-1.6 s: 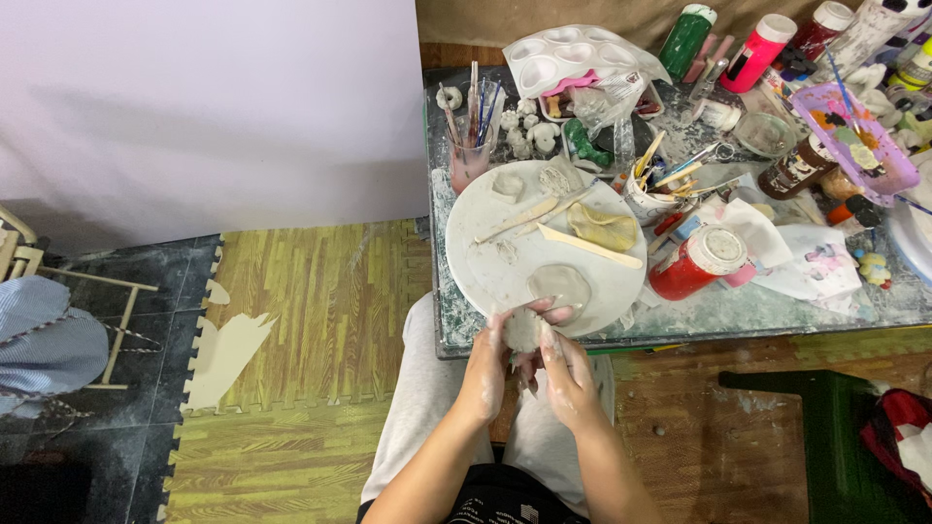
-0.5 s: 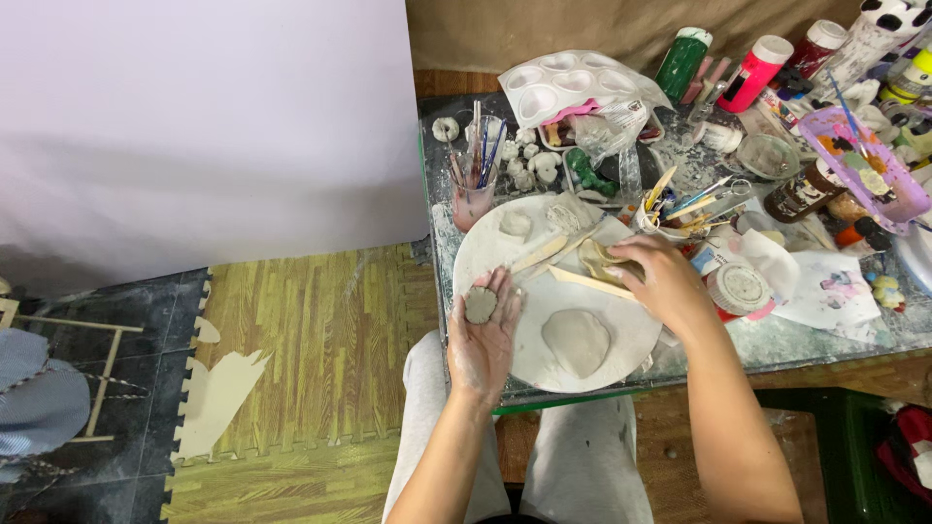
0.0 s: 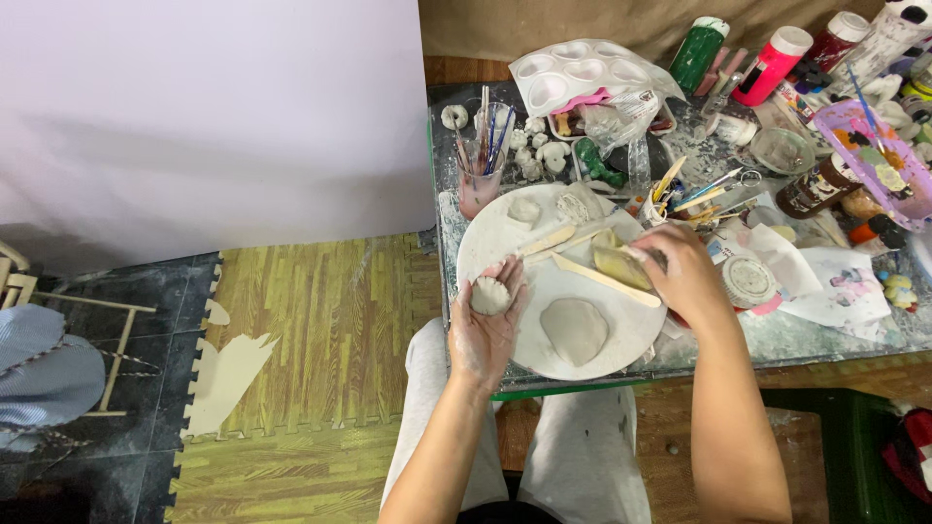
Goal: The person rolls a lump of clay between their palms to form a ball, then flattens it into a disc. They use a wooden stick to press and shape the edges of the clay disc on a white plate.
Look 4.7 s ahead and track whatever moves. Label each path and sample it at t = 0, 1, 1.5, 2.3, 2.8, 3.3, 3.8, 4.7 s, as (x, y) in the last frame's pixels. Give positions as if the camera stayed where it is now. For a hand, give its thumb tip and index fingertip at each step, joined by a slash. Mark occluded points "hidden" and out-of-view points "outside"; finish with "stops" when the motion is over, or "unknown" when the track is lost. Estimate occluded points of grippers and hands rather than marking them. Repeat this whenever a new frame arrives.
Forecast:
small grey clay disc: (489, 295) (493, 298) (491, 304) (487, 314) (476, 324) (476, 325) (477, 316) (451, 315)
round yellow sponge: (620, 263) (629, 259) (512, 293) (546, 331) (519, 339) (521, 350) (510, 353) (474, 339)
left hand: (463, 279)/(499, 265) (470, 283)/(492, 268) (483, 293)/(514, 268) (458, 297)/(492, 262) (440, 307)/(482, 273) (443, 303)/(478, 270) (441, 297)/(475, 266) (415, 301)/(433, 254)
right hand: (638, 255)/(639, 245) (634, 254)/(650, 235) (534, 325)/(514, 292) (572, 348)/(560, 313) (556, 350)/(530, 313) (555, 344)/(537, 308) (548, 374)/(523, 341) (504, 381)/(492, 342)

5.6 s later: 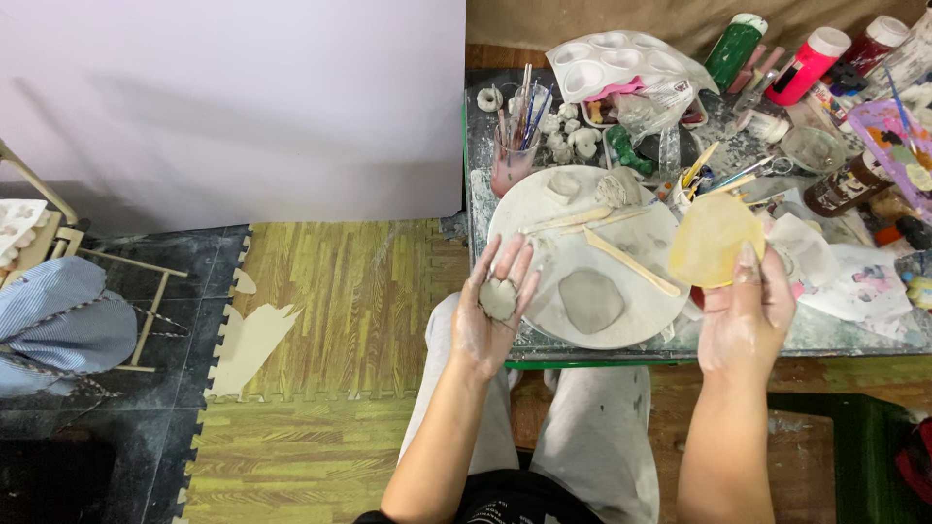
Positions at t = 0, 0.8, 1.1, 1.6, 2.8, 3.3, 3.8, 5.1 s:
small grey clay disc: (498, 298) (522, 306) (513, 311) (500, 301) (516, 301) (530, 318) (562, 335) (623, 321)
round yellow sponge: (715, 240) (535, 268) (557, 314) (516, 322) (616, 229) (642, 248) stops
left hand: (477, 262)/(500, 234) (504, 277)/(536, 254) (501, 284)/(503, 244) (487, 279)/(479, 238) (505, 272)/(497, 230) (507, 286)/(527, 237) (506, 304)/(550, 264) (595, 359)/(604, 312)
right hand: (742, 264)/(741, 236) (567, 302)/(548, 276) (590, 342)/(575, 311) (558, 357)/(535, 318) (596, 274)/(606, 229) (534, 349)/(550, 301) (558, 352)/(587, 321) (619, 350)/(646, 303)

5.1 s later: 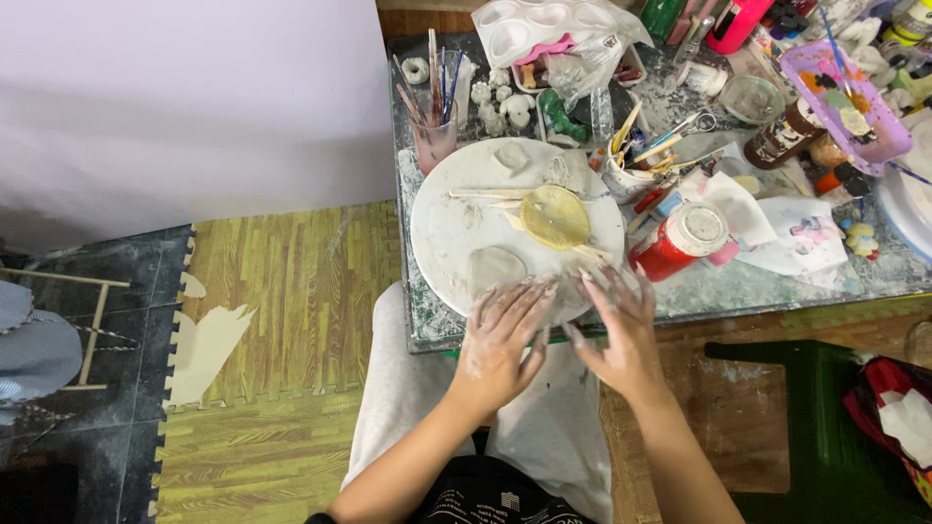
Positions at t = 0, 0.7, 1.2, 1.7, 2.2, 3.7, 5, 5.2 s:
small grey clay disc: (568, 297) (527, 303) (523, 297) (518, 293) (520, 293) (527, 306) (519, 324) (525, 318)
left hand: (540, 340)/(544, 291) (529, 346)/(508, 292) (530, 341)/(498, 284) (538, 341)/(494, 279) (538, 341)/(501, 277) (529, 323)/(519, 279) (535, 346)/(506, 279) (529, 342)/(519, 279)
right hand: (567, 326)/(588, 277) (534, 351)/(559, 306) (537, 358)/(543, 311) (557, 340)/(562, 291) (547, 336)/(552, 299) (553, 330)/(569, 285) (533, 337)/(558, 269) (554, 314)/(579, 251)

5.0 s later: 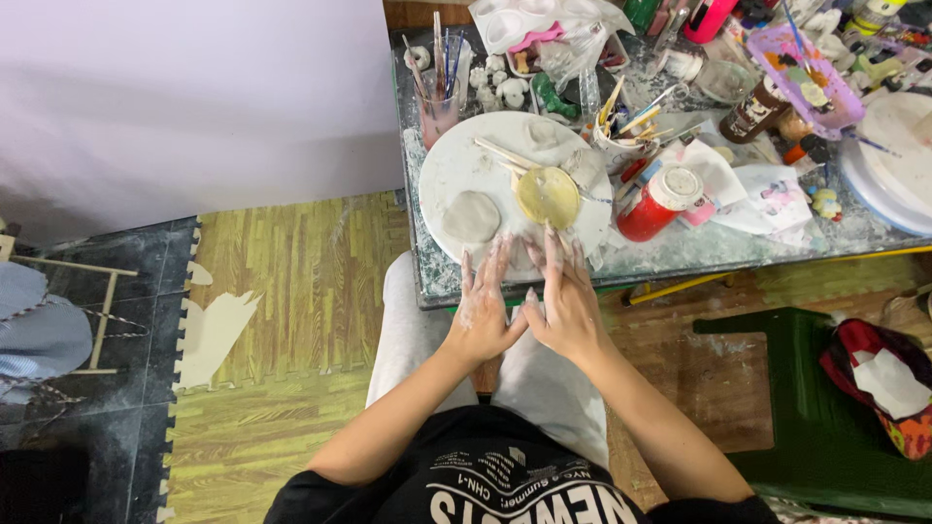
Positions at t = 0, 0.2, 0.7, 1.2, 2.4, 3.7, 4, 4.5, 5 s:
small grey clay disc: (520, 259) (524, 255) (527, 255) (541, 236) stops
flat wooden modelling stick: (551, 214) (551, 214) (551, 214) (551, 214) (551, 214) (551, 214) (551, 214) (550, 205) (576, 221)
left hand: (533, 306)/(506, 243) (527, 303)/(517, 244) (515, 303)/(509, 240) (483, 277)/(414, 260) (472, 246)/(424, 229) (459, 242)/(416, 219) (490, 258)/(460, 220) (543, 285)/(523, 233) (536, 290)/(522, 234)
right hand: (531, 297)/(553, 230) (550, 273)/(572, 218) (534, 301)/(553, 245) (560, 274)/(616, 252) (557, 244)/(608, 204) (566, 251)/(604, 215) (612, 259)/(633, 227) (574, 261)/(581, 238) (614, 268)/(607, 256)

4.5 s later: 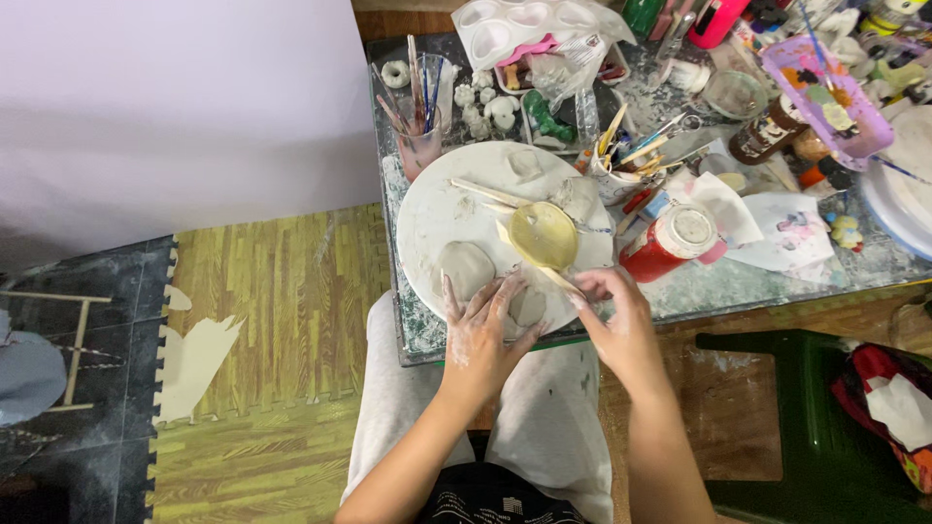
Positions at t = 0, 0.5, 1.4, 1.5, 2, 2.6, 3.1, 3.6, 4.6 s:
flat wooden modelling stick: (546, 268) (577, 286) (576, 247) (599, 251) (628, 281) (654, 313) (630, 306) (624, 276) (587, 282)
left hand: (539, 328)/(516, 274) (532, 336)/(515, 277) (528, 334)/(515, 276) (530, 335)/(519, 276) (538, 330)/(543, 276) (534, 330)/(541, 279) (539, 331)/(539, 279) (537, 332)/(525, 274) (541, 338)/(516, 272)
right hand: (572, 301)/(579, 277) (616, 308)/(608, 294) (616, 275)/(604, 257) (645, 282)/(636, 267) (660, 296)/(657, 289) (669, 300)/(660, 279) (605, 298)/(604, 293) (591, 282)/(596, 283) (562, 289)/(564, 284)

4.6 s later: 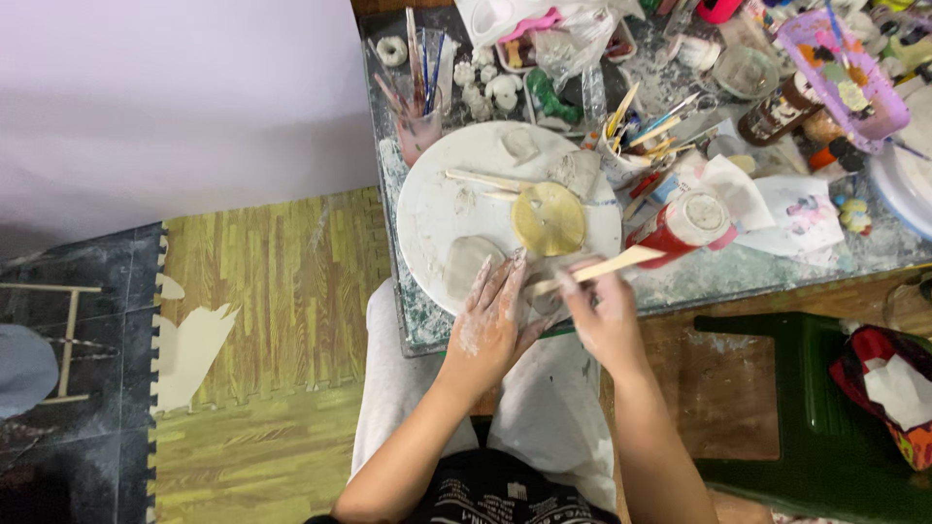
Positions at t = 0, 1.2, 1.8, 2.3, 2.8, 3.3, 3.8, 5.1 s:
flat wooden modelling stick: (594, 271) (623, 262) (610, 271) (614, 275) (606, 283) (623, 259) (621, 257) (622, 270)
right hand: (566, 276)/(568, 271) (585, 266)/(592, 265) (581, 276)/(584, 273) (585, 279)/(586, 276) (585, 289)/(585, 283) (588, 267)/(588, 263) (592, 256)/(591, 257) (610, 270)/(599, 257)

